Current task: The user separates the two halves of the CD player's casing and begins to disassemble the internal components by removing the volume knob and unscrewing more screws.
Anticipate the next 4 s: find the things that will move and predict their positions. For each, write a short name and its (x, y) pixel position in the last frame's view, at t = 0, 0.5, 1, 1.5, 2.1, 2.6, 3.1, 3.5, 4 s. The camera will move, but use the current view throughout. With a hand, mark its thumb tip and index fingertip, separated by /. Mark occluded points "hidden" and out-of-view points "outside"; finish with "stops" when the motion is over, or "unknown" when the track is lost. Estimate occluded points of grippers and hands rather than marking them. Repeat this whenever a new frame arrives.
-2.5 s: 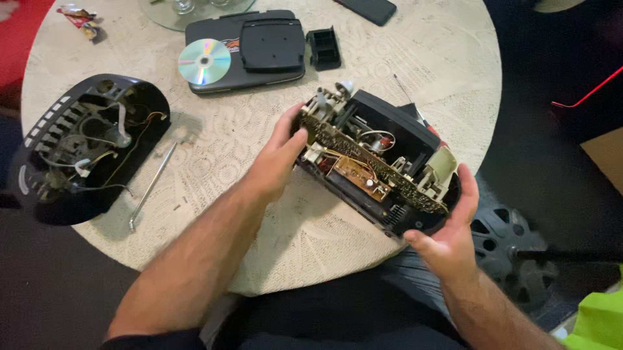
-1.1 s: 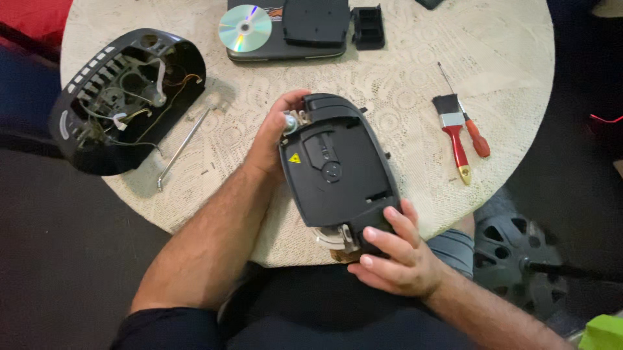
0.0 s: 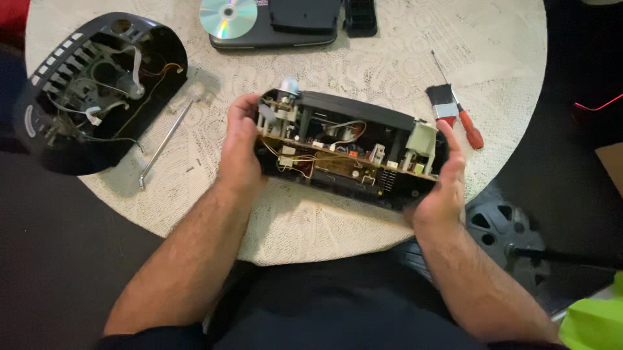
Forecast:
black CD player body with circuit board: (349, 151) (341, 158) (341, 155) (342, 151) (361, 147) (355, 109) (337, 91) (388, 193) (370, 185)
left hand: (256, 121)/(262, 99) (241, 117)/(252, 102) (249, 122)/(265, 94) (242, 117)/(262, 94) (264, 167)/(278, 104) (249, 130)/(236, 54) (224, 125)/(138, 29) (332, 272)/(295, 193) (308, 243)/(278, 168)
right hand: (465, 159)/(440, 125) (448, 174)/(430, 130) (440, 177)/(432, 135) (443, 163)/(431, 126) (448, 151)/(443, 120) (507, 110)/(484, 61) (501, 72)/(472, 51) (488, 174)/(455, 133) (445, 152)/(448, 134)

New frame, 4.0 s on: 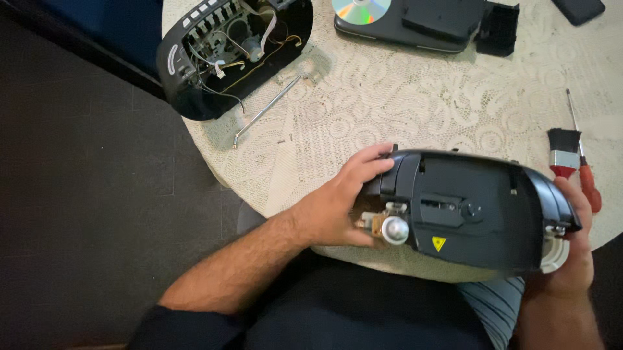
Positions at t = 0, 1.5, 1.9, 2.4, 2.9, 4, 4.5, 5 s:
black CD player body with circuit board: (469, 209) (372, 249) (372, 246) (420, 144) (422, 110) (257, 68) (281, 100) (359, 205)
small curved wire scrap: hidden hidden hidden (459, 231) (459, 231) (526, 97) (523, 101) (523, 101)
left hand: (387, 246)/(390, 164) (294, 226)/(321, 172) (300, 226)/(319, 177) (339, 171)/(343, 109) (370, 137)/(359, 97) (294, 139)/(303, 110) (268, 154)/(272, 137) (302, 166)/(304, 138)
right hand: (563, 200)/(571, 182) (477, 260)/(474, 226) (459, 265)/(483, 227) (523, 182)/(549, 120) (509, 167)/(537, 110) (529, 95)/(528, 101) (446, 99)/(460, 112) (472, 108)/(465, 116)

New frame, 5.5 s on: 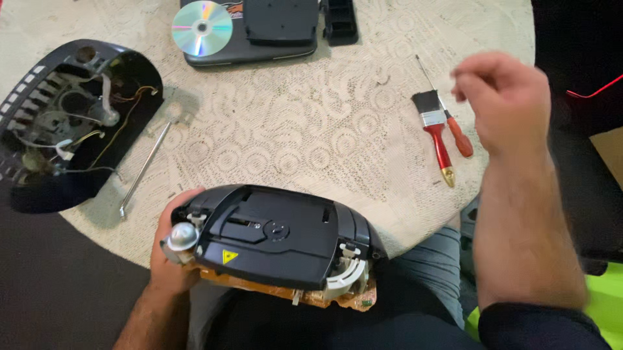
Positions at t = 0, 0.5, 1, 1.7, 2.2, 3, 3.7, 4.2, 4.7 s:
black CD player body with circuit board: (273, 243) (271, 275) (282, 272) (309, 213) (318, 216) stops
small metal screw: (454, 75) hidden hidden (448, 166) (449, 164) (449, 163) (432, 182) (443, 142) (176, 169)
left hand: (205, 239)/(199, 194) (203, 270)/(184, 223) (220, 282)/(199, 215) (259, 272)/(230, 182) (250, 289)/(222, 191) (244, 269)/(225, 206) (240, 261)/(224, 206) (243, 265)/(219, 209) (247, 262)/(217, 209)
right hand: (464, 77)/(455, 74) (405, 241)/(406, 248) (409, 238)/(402, 238) (454, 169)/(449, 168) (450, 187)/(453, 190) (461, 166)/(454, 164) (440, 186)/(444, 189) (449, 148)/(463, 153) (177, 169)/(183, 160)

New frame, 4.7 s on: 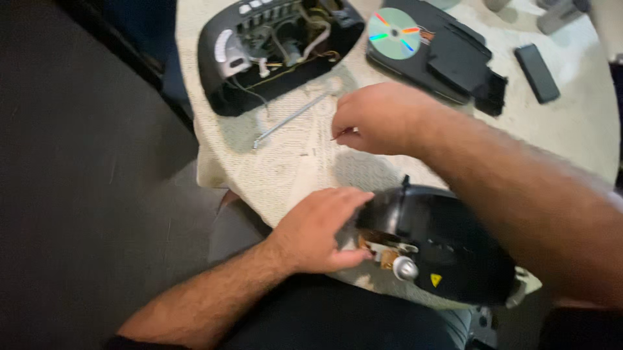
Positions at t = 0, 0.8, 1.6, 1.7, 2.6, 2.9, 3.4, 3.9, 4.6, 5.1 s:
black CD player body with circuit board: (443, 248) (443, 248) (443, 248) (443, 248) (443, 248) (443, 248) (443, 248) (443, 248) (448, 246) (451, 237)
small metal screw: (335, 138) hidden (458, 62) (455, 66) (460, 63) stops
small metal screw: (314, 152) (308, 146) (459, 65) stops
small metal screw: (305, 155) (305, 155) (305, 155) (305, 155) (299, 150) (304, 144) (462, 74) (454, 63) stops
left hand: (369, 253)/(372, 195) (368, 251)/(369, 194) (352, 246)/(371, 195) (349, 238)/(369, 196) (296, 152)/(292, 154) (299, 146)/(284, 151) (452, 76)/(450, 82) (441, 57)/(439, 64) (404, 291)/(417, 188) (394, 292)/(402, 170)
right hand: (336, 138)/(346, 134) (329, 149)/(330, 149) (464, 61)/(463, 64) (462, 63)/(458, 62) (517, 270)/(517, 270) (503, 274)/(503, 269) (503, 276)/(503, 273) (506, 276)/(505, 281) (511, 301)/(524, 244) (487, 320)/(536, 242)

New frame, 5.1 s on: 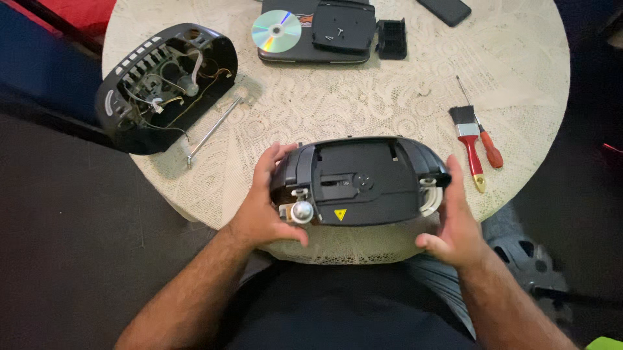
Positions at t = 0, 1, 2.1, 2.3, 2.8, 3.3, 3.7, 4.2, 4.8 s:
black CD player body with circuit board: (360, 185) (368, 188) (371, 213) (363, 215) (365, 191) (358, 181) (361, 188) (386, 168) (327, 175)
left hand: (308, 249)/(275, 143) (283, 163)/(309, 145) (269, 233)/(305, 160) (261, 221)/(306, 172) (294, 156)/(305, 136) (280, 149)/(295, 134) (277, 160)/(290, 148) (286, 106)/(323, 98) (278, 83)/(317, 93)
right hand: (413, 248)/(450, 159) (480, 200)/(446, 154) (505, 249)/(465, 172) (495, 250)/(465, 192) (458, 172)/(441, 163) (456, 162)/(430, 151) (490, 189)/(427, 149) (442, 261)/(479, 190) (350, 260)/(361, 235)

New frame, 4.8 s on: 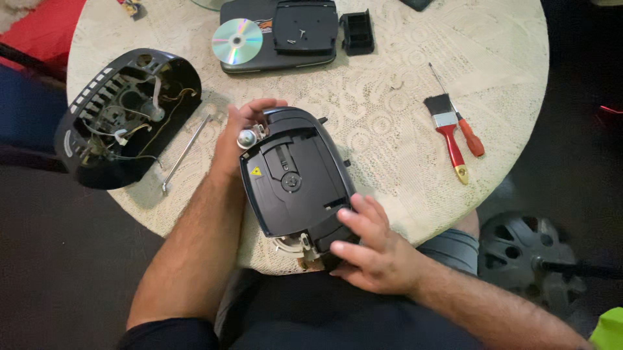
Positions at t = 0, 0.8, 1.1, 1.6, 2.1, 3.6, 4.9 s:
black CD player body with circuit board: (297, 187) (279, 199) (286, 194) (323, 176) (312, 183) (307, 171) (301, 175)
orange-handled screwdriver: (458, 116) (458, 116) (458, 116) (458, 116) (458, 116) hidden (376, 229)
left hand: (230, 101)/(276, 104) (223, 161)/(230, 142) (243, 153)/(240, 131) (297, 135)/(303, 105) (303, 145)/(304, 121) (292, 246)/(280, 193) (281, 258)/(260, 201)
right hand: (332, 271)/(335, 247) (323, 263)/(323, 209) (320, 267)/(328, 214) (329, 269)/(348, 225) (322, 268)/(330, 230) unknown

